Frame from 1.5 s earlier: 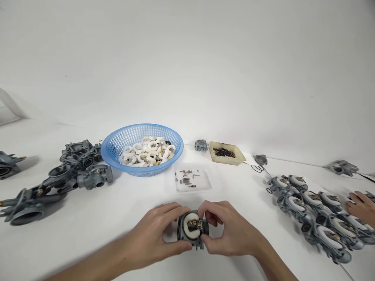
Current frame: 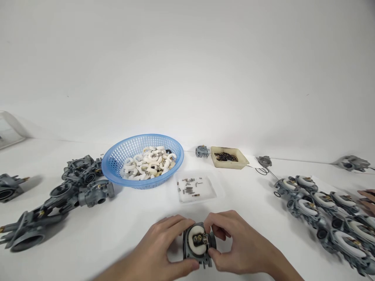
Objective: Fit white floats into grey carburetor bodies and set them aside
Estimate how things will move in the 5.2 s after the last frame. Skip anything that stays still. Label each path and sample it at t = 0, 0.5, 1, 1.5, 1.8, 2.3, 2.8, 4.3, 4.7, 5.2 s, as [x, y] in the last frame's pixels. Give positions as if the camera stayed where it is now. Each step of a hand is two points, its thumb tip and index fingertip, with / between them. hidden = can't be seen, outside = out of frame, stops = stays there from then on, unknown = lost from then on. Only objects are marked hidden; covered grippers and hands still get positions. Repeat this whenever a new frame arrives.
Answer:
left hand: [194, 263]/[199, 228] [195, 263]/[199, 228] [194, 267]/[199, 229] [196, 263]/[198, 225] [196, 263]/[199, 226] [196, 263]/[199, 225] [196, 266]/[199, 229] [196, 260]/[199, 219] [200, 251]/[203, 230] [201, 252]/[201, 226]
right hand: [218, 253]/[212, 239] [219, 253]/[213, 240] [217, 252]/[211, 238] [215, 241]/[209, 239] [215, 243]/[208, 237] [216, 244]/[208, 237] [218, 247]/[209, 237] [220, 248]/[210, 230] [217, 241]/[213, 232] [210, 223]/[208, 213]

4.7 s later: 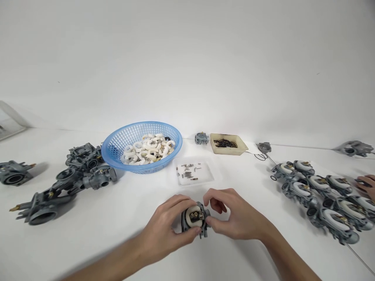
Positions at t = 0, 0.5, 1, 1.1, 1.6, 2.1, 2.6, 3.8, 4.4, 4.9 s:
thin metal hinge pin: hidden [203, 206] [201, 209] [201, 209] [201, 210] [202, 208] [202, 206] [204, 198] [204, 203] [203, 206]
left hand: [195, 225]/[199, 208] [196, 226]/[197, 205] [197, 226]/[199, 207] [197, 226]/[199, 207] [197, 227]/[199, 206] [197, 227]/[200, 207] [198, 225]/[199, 206] [197, 225]/[197, 206] [193, 224]/[194, 200] [193, 225]/[195, 202]
right hand: [211, 217]/[207, 210] [204, 202]/[204, 194] [202, 206]/[203, 204] [202, 206]/[204, 203] [204, 202]/[204, 202] [205, 200]/[204, 198] [205, 198]/[203, 195] [205, 190]/[205, 189] [206, 197]/[207, 195] [205, 199]/[207, 196]

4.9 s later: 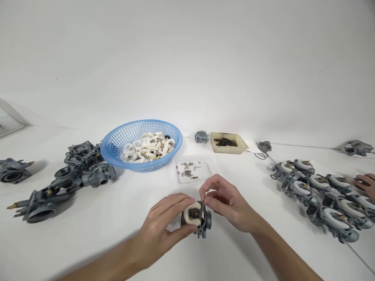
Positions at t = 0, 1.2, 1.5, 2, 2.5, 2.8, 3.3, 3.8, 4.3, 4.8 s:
thin metal hinge pin: [203, 205] [205, 206] [203, 207] [202, 206] [204, 209] [204, 208] [202, 212] [202, 213] [204, 211] [203, 207]
left hand: [193, 224]/[195, 200] [195, 225]/[196, 201] [195, 224]/[196, 201] [195, 220]/[194, 199] [196, 221]/[198, 203] [197, 220]/[199, 202] [199, 221]/[201, 204] [198, 221]/[202, 205] [197, 221]/[200, 204] [197, 222]/[200, 206]
right hand: [206, 197]/[208, 194] [206, 198]/[207, 193] [205, 201]/[206, 197] [204, 202]/[205, 197] [206, 207]/[206, 197] [209, 206]/[206, 197] [207, 222]/[200, 207] [209, 220]/[200, 207] [209, 217]/[203, 202] [203, 202]/[203, 192]

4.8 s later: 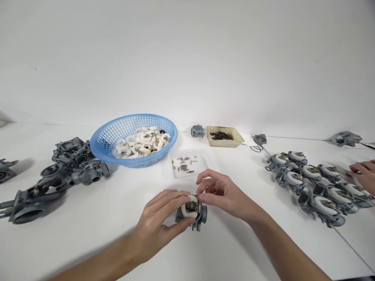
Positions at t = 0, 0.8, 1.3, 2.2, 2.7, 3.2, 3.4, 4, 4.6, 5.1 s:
right hand: [198, 196]/[198, 186] [199, 191]/[201, 183] [198, 190]/[200, 183] [199, 190]/[198, 191] [202, 198]/[195, 193] [206, 211]/[193, 199] [208, 208]/[190, 199] [206, 207]/[190, 197] stops

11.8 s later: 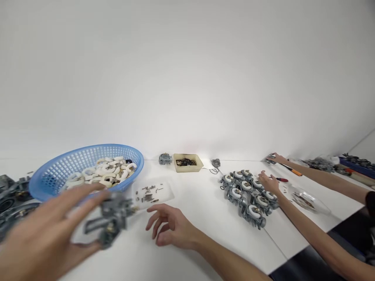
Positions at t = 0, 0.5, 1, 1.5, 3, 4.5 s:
grey carburetor body: [111, 219] [155, 230] [154, 239] [158, 242] [161, 237] [160, 236]
left hand: [104, 218]/[105, 192] [152, 262]/[146, 223] [139, 251]/[149, 232] [137, 248]/[144, 216] [141, 238]/[147, 222] [138, 250]/[153, 223]
right hand: [153, 242]/[148, 212] [156, 246]/[154, 225] [156, 257]/[153, 227] [182, 227]/[168, 205] [173, 262]/[159, 214] [173, 252]/[162, 212]

